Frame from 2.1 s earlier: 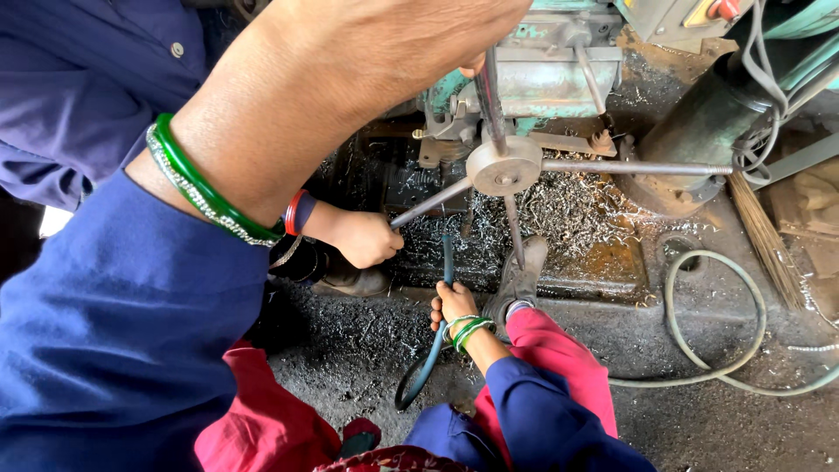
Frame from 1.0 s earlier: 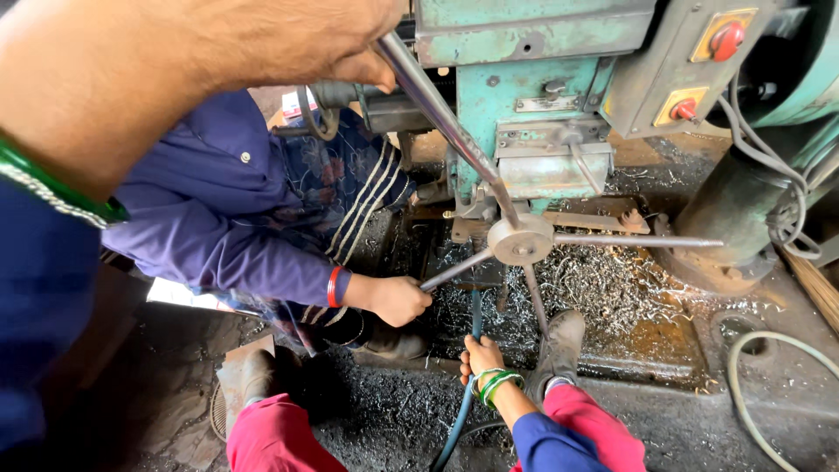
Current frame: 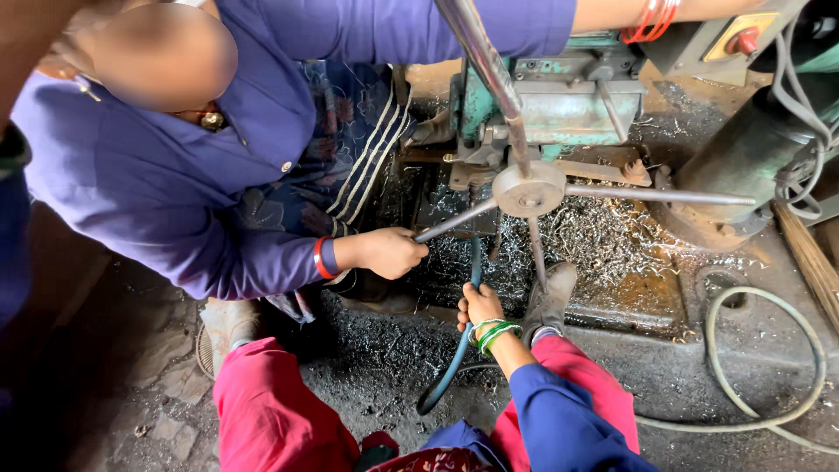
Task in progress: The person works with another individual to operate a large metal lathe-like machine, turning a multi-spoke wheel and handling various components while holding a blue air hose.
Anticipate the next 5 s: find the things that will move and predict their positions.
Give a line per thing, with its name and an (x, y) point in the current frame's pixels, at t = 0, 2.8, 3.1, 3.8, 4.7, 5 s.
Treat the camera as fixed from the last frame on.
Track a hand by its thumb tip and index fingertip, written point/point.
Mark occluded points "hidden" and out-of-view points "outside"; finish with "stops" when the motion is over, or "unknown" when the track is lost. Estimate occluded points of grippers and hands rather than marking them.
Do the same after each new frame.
metal multi-spoke feed wheel: (530, 190) (502, 191) (499, 192) (494, 193) (460, 189) (473, 180)
blue air hose: (464, 341) (469, 359) (469, 360) (477, 366) stops
left hand: (405, 252)/(402, 251) (332, 98)/(308, 89) unknown
right hand: (464, 283)/(464, 292) (472, 299)/(470, 306) (471, 298)/(470, 307) (476, 304)/(477, 312) stops

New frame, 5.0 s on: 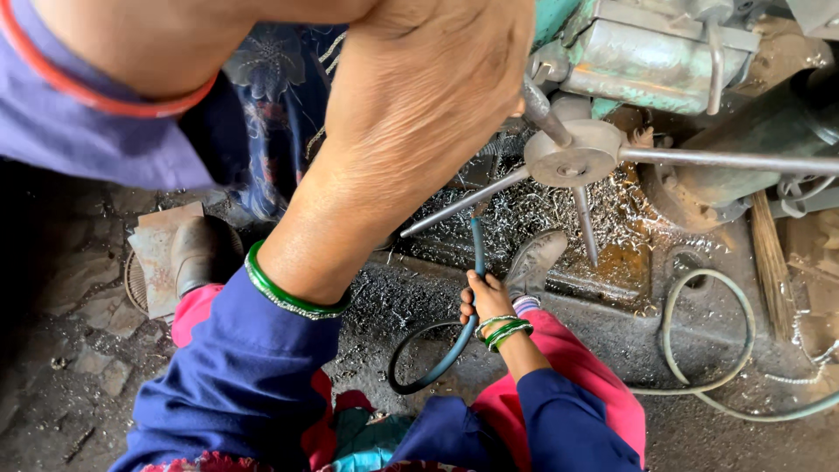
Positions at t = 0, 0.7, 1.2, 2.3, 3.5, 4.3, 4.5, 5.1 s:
metal multi-spoke feed wheel: (573, 155) (631, 170) (626, 178) (595, 165) (591, 165) (592, 165) (589, 165) (580, 163)
left hand: (464, 60)/(461, 9) (459, 129)/(391, 87) (509, 122)/(492, 99) (444, 102)/(417, 114) (425, 75)/(416, 99) (409, 95)/(411, 125) (406, 95)/(409, 124) (398, 86)/(397, 114)

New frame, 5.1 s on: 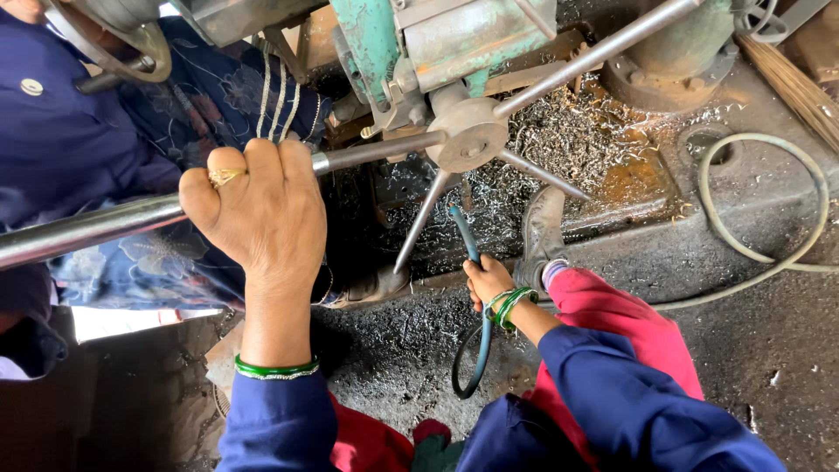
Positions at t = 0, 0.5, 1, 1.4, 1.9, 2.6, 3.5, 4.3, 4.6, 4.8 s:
metal multi-spoke feed wheel: (468, 136) (457, 136) (354, 168) (319, 183) (313, 178) (312, 171) (321, 167) (329, 162) stops
blue air hose: (486, 328) (457, 316) (458, 323) (446, 319) (444, 322) (440, 326) (441, 305) (443, 299) stops
left hand: (269, 163)/(283, 183) (293, 159)/(296, 174) (273, 172)/(257, 173) (262, 161)/(241, 175) (263, 155)/(243, 168) (260, 152)/(242, 168) (265, 151)/(246, 169) (270, 152)/(254, 162) (273, 153)/(253, 160) (275, 157)/(253, 163)
right hand: (465, 264)/(468, 272) (452, 262)/(454, 266) (458, 254)/(454, 256) (450, 240)/(446, 238) (436, 212)/(435, 210) stops

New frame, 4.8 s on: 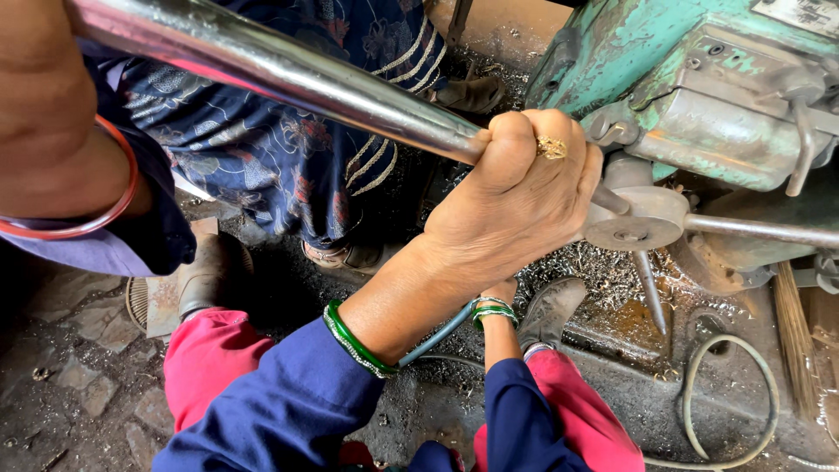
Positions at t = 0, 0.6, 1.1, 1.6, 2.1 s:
left hand: (556, 163)/(531, 152) (546, 169)/(526, 154) (544, 169)/(524, 153) (544, 170)/(526, 156) (537, 172)/(518, 164)
right hand: (486, 255)/(485, 255) (486, 253)/(486, 254) (486, 251)/(488, 248) (498, 249)/(495, 245) (500, 242)/(498, 237)

